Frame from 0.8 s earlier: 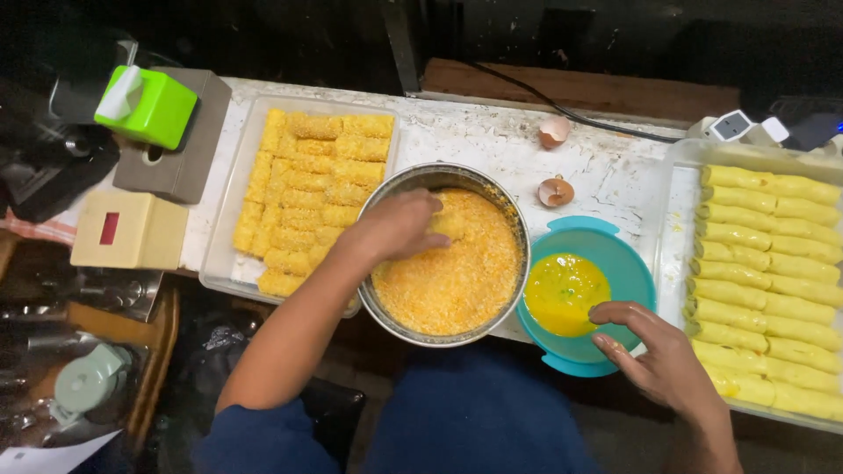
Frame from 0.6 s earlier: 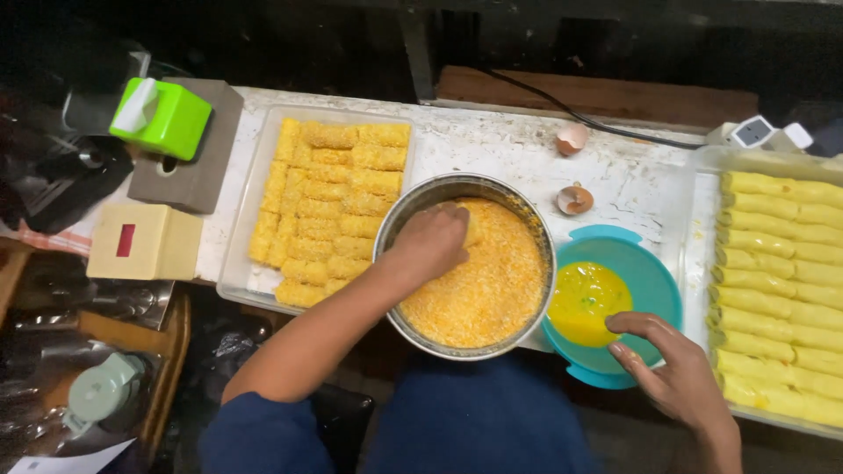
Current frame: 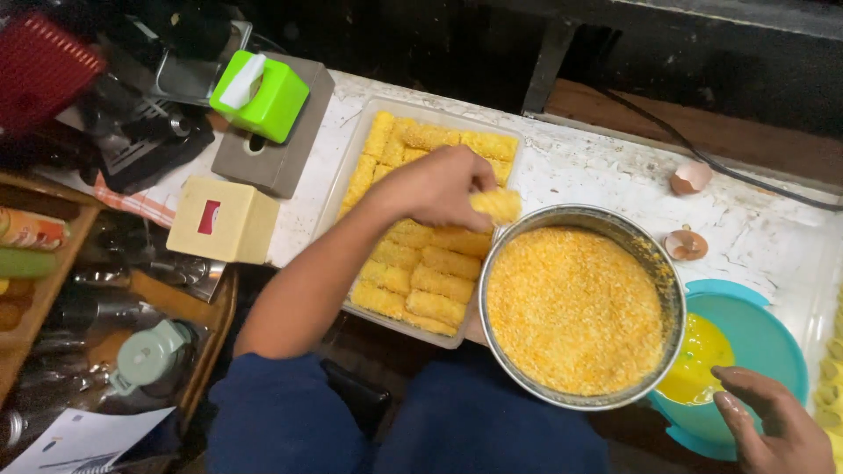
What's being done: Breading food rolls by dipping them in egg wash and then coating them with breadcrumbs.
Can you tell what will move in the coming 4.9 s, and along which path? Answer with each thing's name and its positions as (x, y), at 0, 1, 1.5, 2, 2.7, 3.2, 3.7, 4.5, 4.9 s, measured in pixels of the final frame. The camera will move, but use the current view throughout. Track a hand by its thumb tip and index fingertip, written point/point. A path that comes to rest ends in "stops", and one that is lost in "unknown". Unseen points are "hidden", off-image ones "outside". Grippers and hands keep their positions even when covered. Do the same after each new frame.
breadcrumb-coated roll: (491, 205) (425, 160) (415, 156) stops
yellow crepe roll: outside outside outside outside outside outside outside (677, 338) (673, 344)
left hand: (485, 225)/(486, 203) (421, 166)/(401, 132) (429, 161)/(429, 151) (545, 261)/(535, 249) (594, 277)/(580, 267) (594, 274)/(580, 266) (607, 276)/(589, 270) (606, 299)/(588, 290) (603, 303)/(588, 295)
right hand: (715, 396)/(719, 376) (670, 362)/(677, 349) (789, 368)/(793, 361) outside outside outside outside (685, 356)/(703, 342) (705, 353)/(711, 339)

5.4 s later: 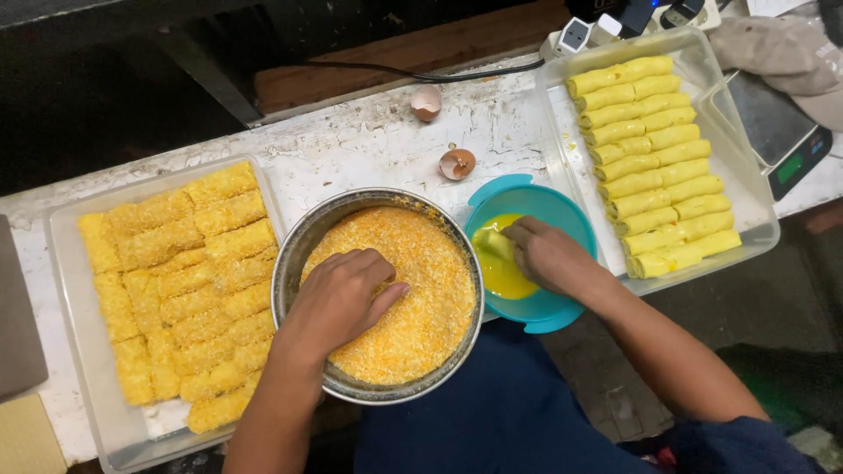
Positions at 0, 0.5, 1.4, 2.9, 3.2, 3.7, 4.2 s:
yellow crepe roll: (501, 245) (511, 249) (530, 243) (403, 307) hidden hidden hidden
left hand: (402, 289)/(389, 286) (401, 291)/(391, 280) (372, 274)/(362, 255) (400, 282)/(420, 274) (393, 351)/(415, 291) (417, 300)/(396, 255) (423, 297)/(406, 260)
right hand: (514, 255)/(506, 236) (531, 264)/(530, 255) (518, 263)/(505, 248) (531, 285)/(528, 271) (533, 281)/(530, 264) (717, 208)/(719, 194) (658, 252)/(684, 237)

